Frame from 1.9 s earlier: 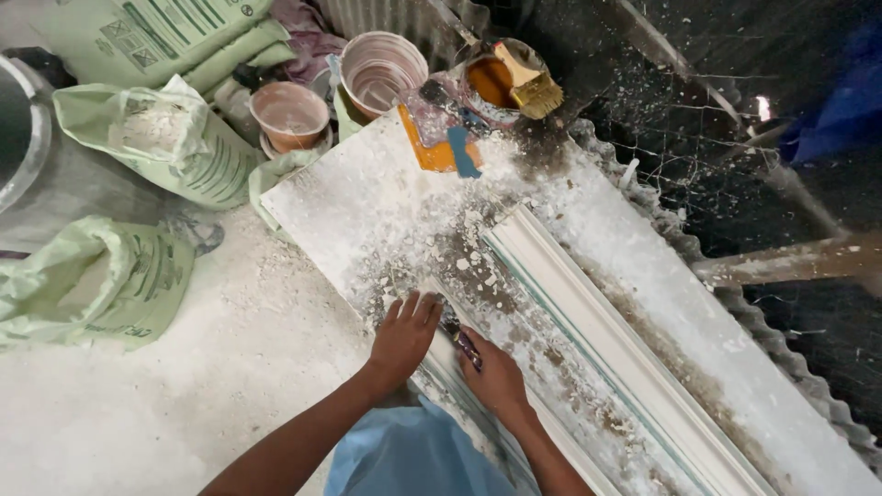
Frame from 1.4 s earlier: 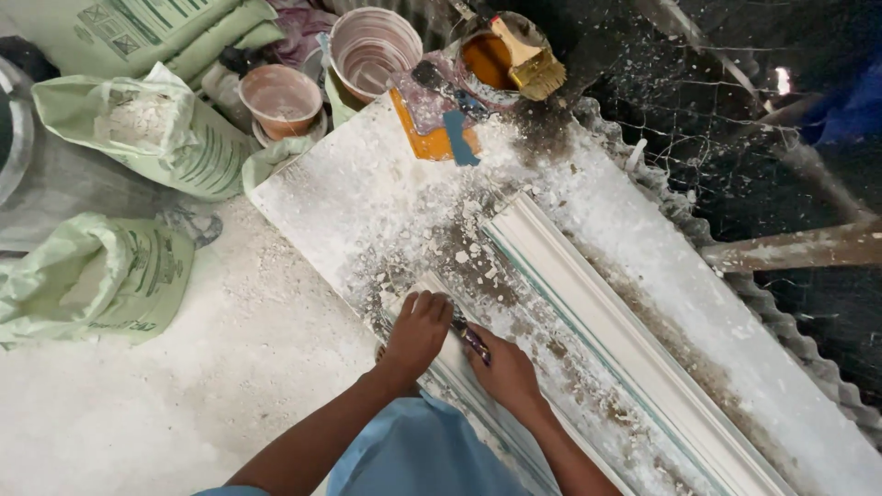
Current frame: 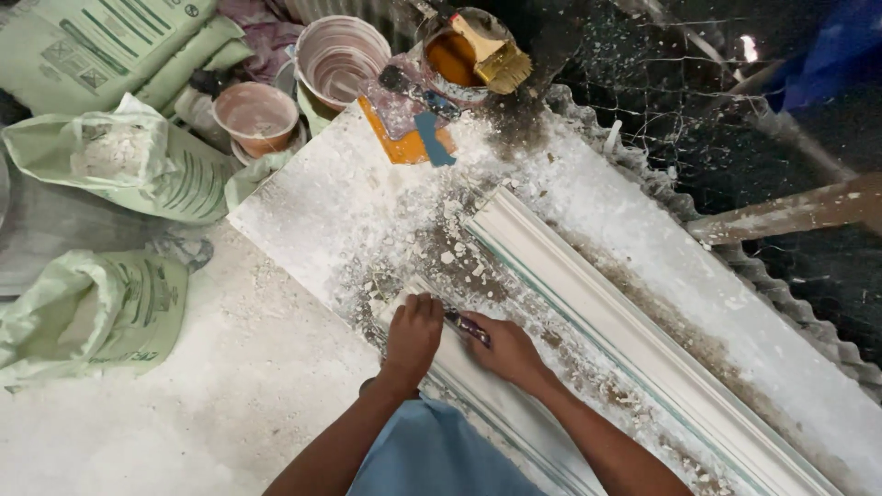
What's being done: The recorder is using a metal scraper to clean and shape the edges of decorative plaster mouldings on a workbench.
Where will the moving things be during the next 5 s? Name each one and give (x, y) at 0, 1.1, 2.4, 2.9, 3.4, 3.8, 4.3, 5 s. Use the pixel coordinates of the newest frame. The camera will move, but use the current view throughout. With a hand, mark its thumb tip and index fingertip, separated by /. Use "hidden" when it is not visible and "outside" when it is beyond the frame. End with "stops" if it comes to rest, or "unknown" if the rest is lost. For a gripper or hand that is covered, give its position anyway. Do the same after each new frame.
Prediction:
metal scraper with purple handle: (456, 320) (467, 304) (389, 236) (401, 274) (405, 280) (409, 281) (411, 274) (418, 281)
left hand: (433, 312)/(435, 305) (470, 312)/(479, 308) (397, 247)/(417, 228) (393, 279)/(417, 281) (403, 285)/(422, 287) (409, 286)/(425, 288) (415, 282)/(430, 284) (423, 288)/(438, 291)
right hand: (468, 340)/(460, 315) (461, 349)/(480, 303) (512, 376)/(526, 365) (535, 424)/(565, 420) (539, 423)/(565, 414) (540, 425)/(565, 415) (537, 424)/(564, 414) (534, 421)/(561, 412)

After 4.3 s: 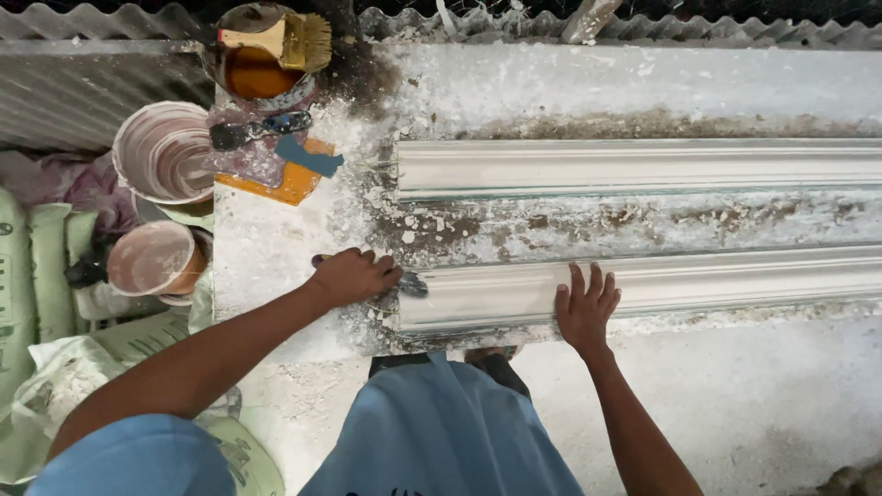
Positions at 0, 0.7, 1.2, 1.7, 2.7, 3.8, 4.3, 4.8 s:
metal scraper with purple handle: (372, 276) (382, 276) (374, 273) (408, 273) (412, 274) (441, 268) (450, 265) (439, 261)
left hand: (380, 278)/(392, 269) (390, 277)/(403, 268) (383, 275)/(393, 269) (419, 274)/(428, 268) (423, 276)/(433, 268) (452, 268)/(458, 263) (456, 263)/(463, 262) (450, 263)/(457, 256)

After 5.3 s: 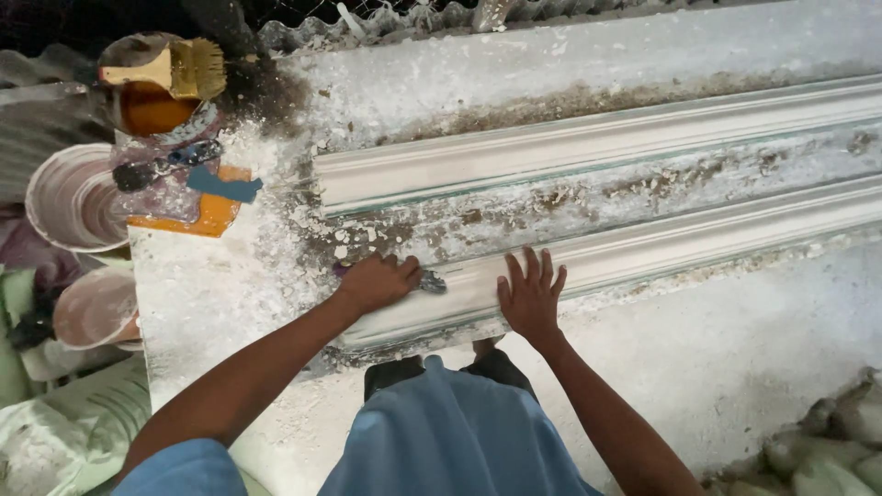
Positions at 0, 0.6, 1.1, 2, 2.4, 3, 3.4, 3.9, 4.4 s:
metal scraper with purple handle: (393, 277) (409, 274) (407, 272) (417, 277) (408, 386) (449, 399) (420, 352) (415, 303) (396, 281)
left hand: (401, 277)/(409, 271) (417, 274)/(426, 268) (420, 275)/(428, 267) (424, 277)/(433, 260) (420, 378)/(403, 367) (462, 387)/(440, 377) (429, 338)/(418, 328) (423, 302)/(423, 283) (405, 283)/(414, 266)
right hand: (501, 280)/(508, 255) (523, 277)/(516, 254) (527, 275)/(519, 251) (530, 280)/(524, 259) (461, 263)/(453, 261) (475, 257)/(466, 252) (514, 255)/(502, 247) (545, 281)/(538, 259) (564, 277)/(563, 246)

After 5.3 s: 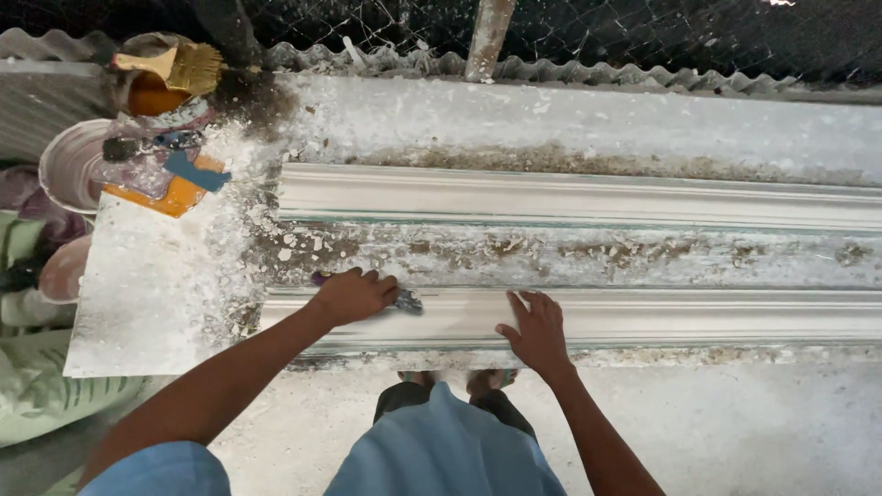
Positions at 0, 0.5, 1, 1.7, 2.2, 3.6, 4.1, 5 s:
metal scraper with purple handle: (369, 292) (405, 290) (399, 287) (410, 286) (424, 288) (444, 301) (486, 291) (442, 296)
left hand: (374, 295)/(391, 290) (413, 295)/(425, 289) (409, 292)/(418, 287) (418, 289)/(430, 286) (430, 291)/(443, 288) (454, 306)/(464, 297) (495, 293)/(505, 289) (449, 302)/(468, 290)
right hand: (495, 327)/(509, 294) (498, 328)/(511, 294) (496, 327)/(510, 295) (499, 325)/(521, 286) (518, 323)/(533, 296) (608, 313)/(603, 296) (609, 315)/(603, 297) (614, 316)/(613, 295)

